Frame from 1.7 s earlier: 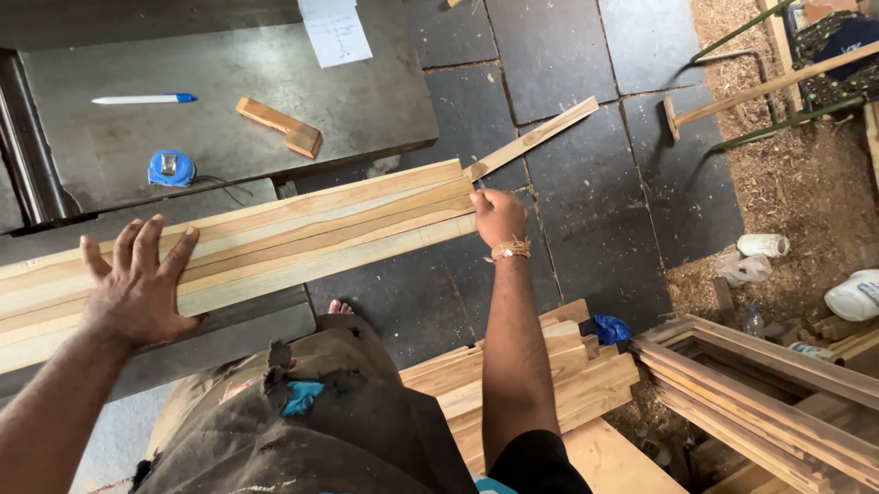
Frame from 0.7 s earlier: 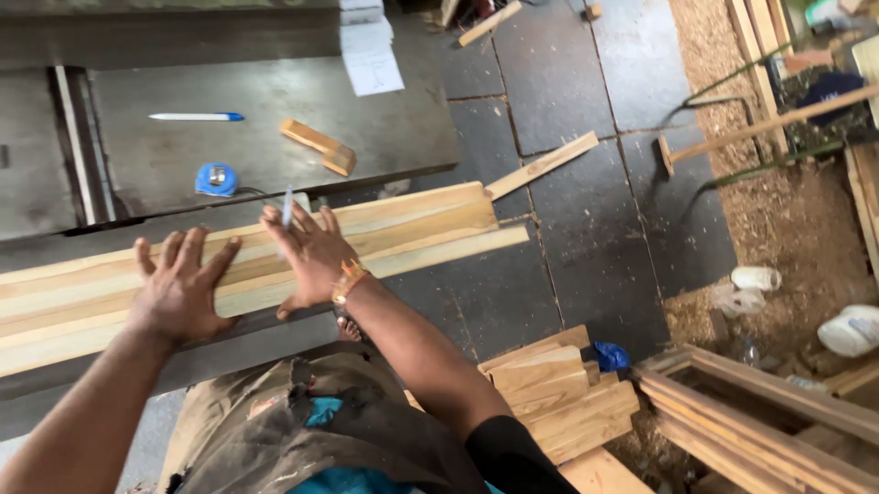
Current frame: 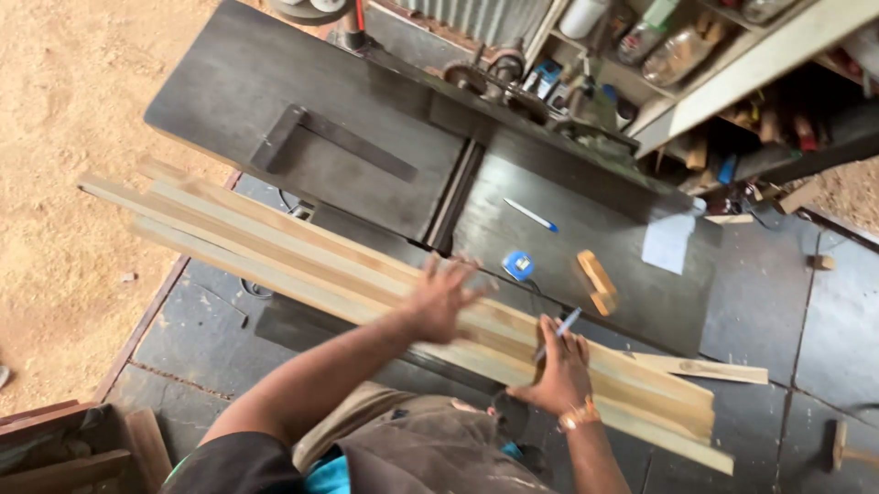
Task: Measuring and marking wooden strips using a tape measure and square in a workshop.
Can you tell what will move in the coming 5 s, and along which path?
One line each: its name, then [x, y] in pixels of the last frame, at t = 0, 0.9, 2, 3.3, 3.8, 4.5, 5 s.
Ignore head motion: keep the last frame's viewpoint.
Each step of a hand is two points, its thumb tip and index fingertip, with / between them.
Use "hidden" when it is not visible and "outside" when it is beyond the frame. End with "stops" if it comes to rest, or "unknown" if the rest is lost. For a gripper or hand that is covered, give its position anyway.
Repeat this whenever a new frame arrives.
metal try square: [334, 136] [260, 96] [317, 352] [324, 333] [268, 237] [185, 186] [173, 169]
slim grey-white pen: [560, 331] [546, 322] [526, 291] [531, 284] [376, 278] [248, 225] [238, 215]
left hand: [456, 329]/[483, 281] [230, 124]/[203, 113] [361, 300]/[352, 299] [354, 286]/[343, 284] [261, 283]/[266, 270] [213, 247]/[218, 240] [200, 244]/[204, 249]
right hand: [510, 392]/[543, 314] [500, 382]/[535, 302] [484, 362]/[509, 289] [478, 340]/[524, 271] [347, 306]/[355, 272] [230, 278]/[224, 235] [221, 263]/[214, 230]

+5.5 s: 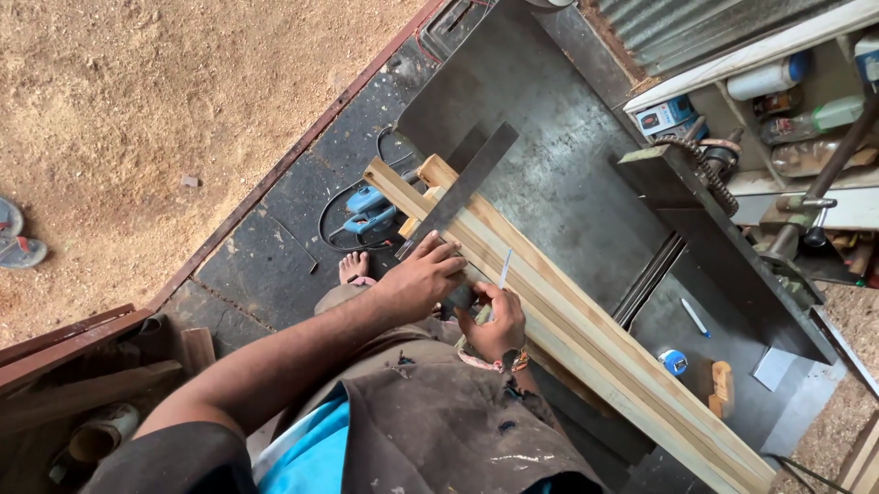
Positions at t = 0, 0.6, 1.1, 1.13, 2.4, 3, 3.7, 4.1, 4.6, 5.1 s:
metal try square: [449, 204] [451, 205] [450, 211] [451, 211] [461, 208] [461, 209] [460, 210] [481, 223] [490, 231] [491, 230]
slim grey-white pen: [503, 274] [476, 225] [469, 178] [479, 168] [510, 289] [487, 248] [503, 177] [522, 295] [533, 314] [535, 312]
left hand: [437, 298]/[460, 279] [444, 293]/[462, 281] [447, 297]/[462, 285] [448, 297]/[462, 285] [453, 298]/[469, 286] [455, 298]/[468, 285] [452, 299]/[467, 288] [476, 316]/[481, 305] [483, 323]/[492, 313] [485, 321]/[493, 310]
right hand: [459, 310]/[479, 285] [483, 218]/[469, 216] [457, 170]/[456, 182] [462, 162]/[462, 175] [471, 314]/[491, 293] [488, 245]/[473, 239] [494, 184]/[489, 172] [493, 324]/[509, 302] [501, 335]/[521, 314] [499, 333]/[522, 316]

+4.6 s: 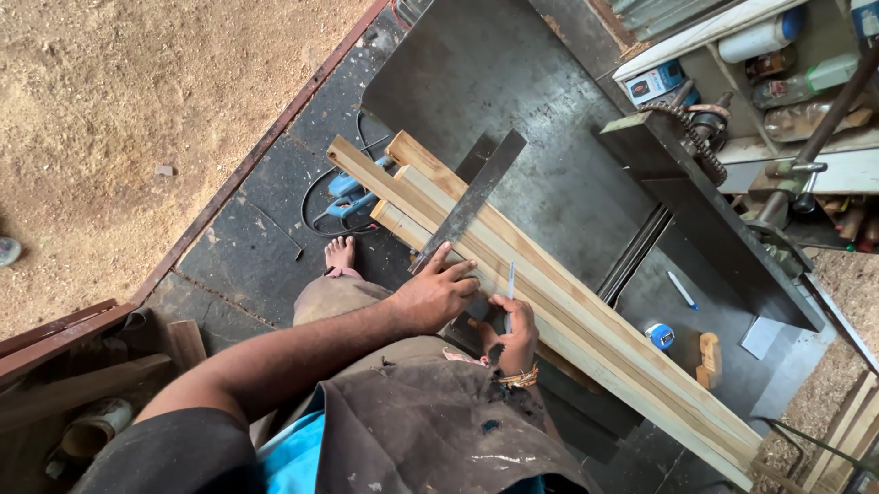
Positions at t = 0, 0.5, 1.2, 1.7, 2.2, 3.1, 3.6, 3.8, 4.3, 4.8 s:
slim grey-white pen: [510, 296] [511, 294] [511, 294] [459, 244] [494, 149] [515, 296] [515, 295] [516, 296] [520, 298] [457, 217]
right hand: [479, 320]/[496, 297] [476, 318]/[498, 300] [476, 319]/[497, 302] [461, 241]/[447, 241] [482, 148]/[481, 152] [475, 317]/[497, 296] [474, 319]/[497, 300] [474, 319]/[497, 301] [484, 311]/[502, 293] [453, 206]/[449, 216]

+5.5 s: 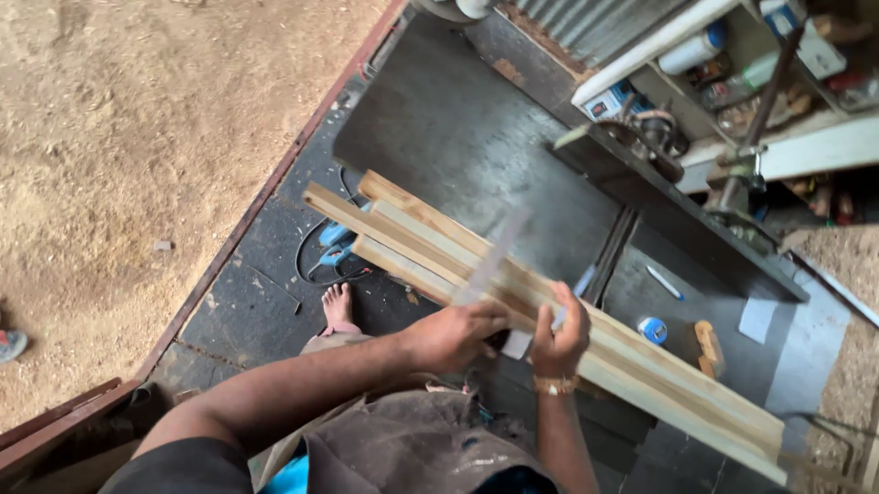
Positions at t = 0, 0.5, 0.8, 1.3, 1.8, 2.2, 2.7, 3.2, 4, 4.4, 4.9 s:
metal try square: [483, 274] [614, 414] [623, 399] [603, 370] [601, 374] [601, 373] [607, 374] [589, 363] [586, 358] stops
slim grey-white pen: [573, 298] [631, 447] [637, 450] [647, 454] [656, 458] [675, 427] [665, 391] [641, 455] [640, 430] [652, 385] [650, 364]
left hand: [484, 356]/[505, 326] [596, 357]/[588, 379] [612, 367]/[633, 324] [600, 328]/[595, 295] [604, 330]/[616, 306] [604, 328]/[613, 305] [608, 329]/[620, 308] [591, 326]/[600, 296] [592, 314]/[604, 292] stops
right hand: [539, 299]/[557, 281] [598, 450]/[600, 449] [582, 439]/[572, 437] [569, 432]/[592, 416] [654, 466]/[649, 442] [685, 444]/[675, 413] [667, 394]/[662, 380] [651, 461]/[636, 444] [650, 430]/[635, 411] [661, 388]/[652, 372] [655, 369]/[648, 354]

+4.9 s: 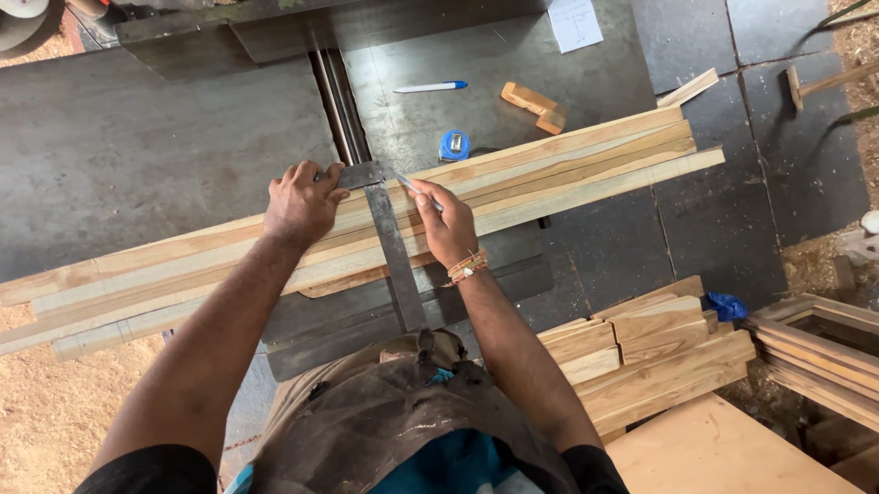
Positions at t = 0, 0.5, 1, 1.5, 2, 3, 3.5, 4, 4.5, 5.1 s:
metal try square: [389, 233] [388, 232] [389, 230] [390, 231] [389, 232] [396, 231] [397, 228] [400, 229] [423, 227] [552, 184]
slim grey-white pen: [418, 191] [432, 276] [445, 253] [408, 190] [445, 281] [433, 204] [437, 236] [456, 293] [529, 336] [649, 287]
left hand: [347, 195]/[341, 165] [347, 193]/[341, 166] [347, 192]/[349, 163] [347, 192]/[348, 163] [349, 192]/[350, 163] [355, 191]/[355, 162] [356, 189]/[356, 162] [359, 189]/[358, 162] [386, 184]/[385, 158] [523, 150]/[519, 126]
right hand: [419, 193]/[415, 181] [422, 272]/[419, 267] [446, 251]/[438, 243] [406, 195]/[403, 178] [436, 279]/[432, 272] [431, 203]/[425, 190] [429, 228]/[423, 228] [462, 290]/[454, 285] [545, 333]/[531, 326] [657, 287]/[643, 280]

